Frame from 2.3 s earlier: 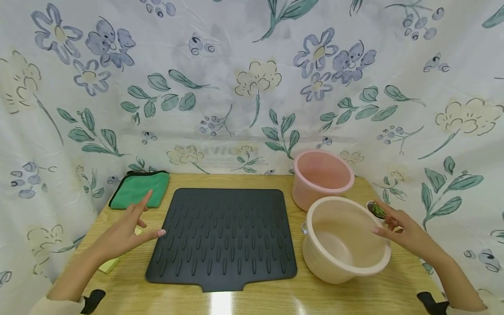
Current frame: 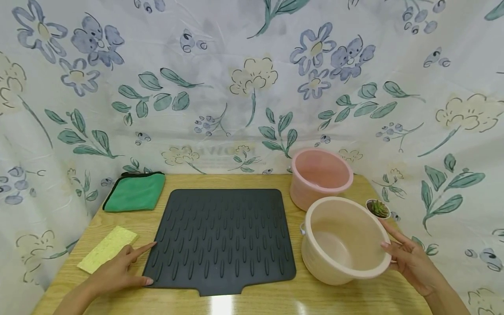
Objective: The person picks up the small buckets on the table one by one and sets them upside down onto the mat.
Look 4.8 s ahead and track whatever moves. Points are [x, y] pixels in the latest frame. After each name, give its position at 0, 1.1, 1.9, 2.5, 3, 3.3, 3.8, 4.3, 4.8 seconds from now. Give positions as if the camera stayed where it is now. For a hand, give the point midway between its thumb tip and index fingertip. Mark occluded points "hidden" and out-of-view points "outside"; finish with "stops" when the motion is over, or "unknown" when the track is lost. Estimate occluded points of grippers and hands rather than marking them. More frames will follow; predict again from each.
cream plastic bucket: [343, 241] [345, 240] [338, 237] [328, 233] [317, 232] [310, 231] [303, 228] [298, 226] [292, 223]
right hand: [377, 231] [382, 239] [377, 240] [366, 239] [353, 237] [346, 235] [339, 233] [332, 232] [327, 229]

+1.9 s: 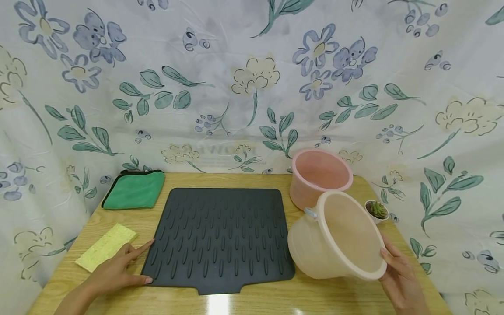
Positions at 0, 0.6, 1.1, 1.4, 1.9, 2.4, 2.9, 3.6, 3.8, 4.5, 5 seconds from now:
cream plastic bucket: [338, 237] [328, 234] [317, 233] [310, 231] [303, 228] [298, 226] [292, 223] [283, 221] [283, 221] [276, 220] [270, 218]
right hand: [377, 241] [366, 239] [353, 238] [346, 236] [339, 234] [333, 232] [327, 229] [317, 228] [316, 229] [309, 230] [303, 231]

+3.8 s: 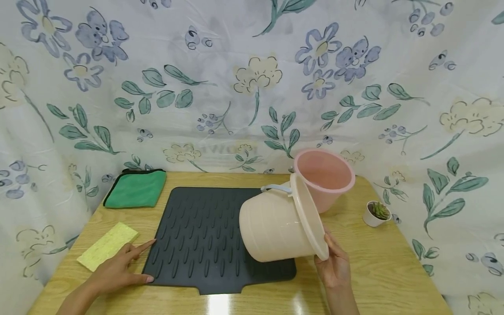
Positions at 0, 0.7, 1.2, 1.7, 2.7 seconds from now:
cream plastic bucket: [284, 221] [277, 221] [272, 218] [267, 214] [267, 212]
left hand: [150, 257] [149, 257] [150, 253] [164, 241] [179, 219]
right hand: [318, 230] [311, 230] [305, 232] [300, 232] [295, 241]

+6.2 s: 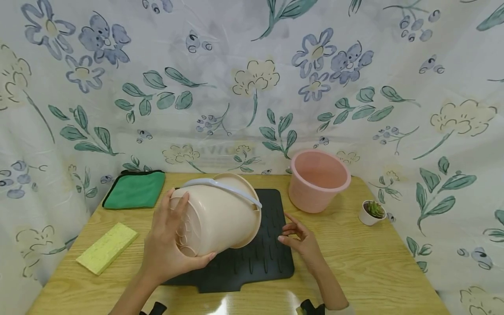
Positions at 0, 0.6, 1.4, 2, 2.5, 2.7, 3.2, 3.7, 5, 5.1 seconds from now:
cream plastic bucket: [216, 214] [192, 214] [176, 219] [169, 226] [173, 224] [175, 223] [178, 222] stops
left hand: [195, 224] [174, 224] [165, 226] [163, 233] [176, 228] [179, 222] [182, 212] [187, 205] [191, 201] [190, 201]
right hand: [277, 225] [295, 219] [323, 205] [336, 198] [346, 192] [348, 187] [346, 184] [349, 183] [338, 180] [338, 180]

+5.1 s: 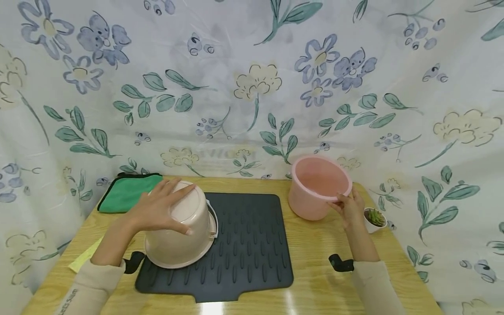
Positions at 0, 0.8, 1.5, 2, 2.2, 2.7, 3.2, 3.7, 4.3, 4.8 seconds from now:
pink plastic bucket: [320, 187] [322, 189] [320, 189] [319, 192] [320, 193] [319, 196] [318, 201] [317, 204] [319, 209] [319, 214]
left hand: [188, 206] [182, 198] [178, 199] [179, 201] [179, 202] [181, 206] [183, 210] [190, 217] [201, 224] [207, 228]
right hand: [339, 187] [346, 193] [345, 197] [348, 206] [349, 209] [348, 215] [349, 221] [345, 225] [345, 236] [343, 243]

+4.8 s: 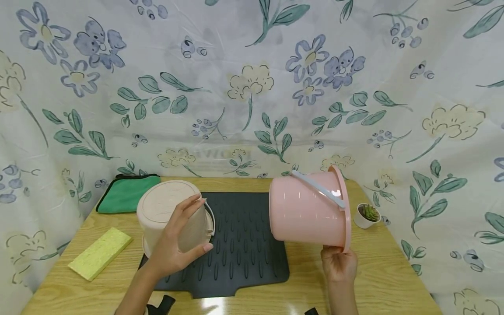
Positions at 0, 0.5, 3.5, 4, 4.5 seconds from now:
pink plastic bucket: [311, 209] [310, 214] [278, 232] [269, 218] [255, 213]
left hand: [202, 223] [209, 227] [237, 231] [237, 221] [237, 215]

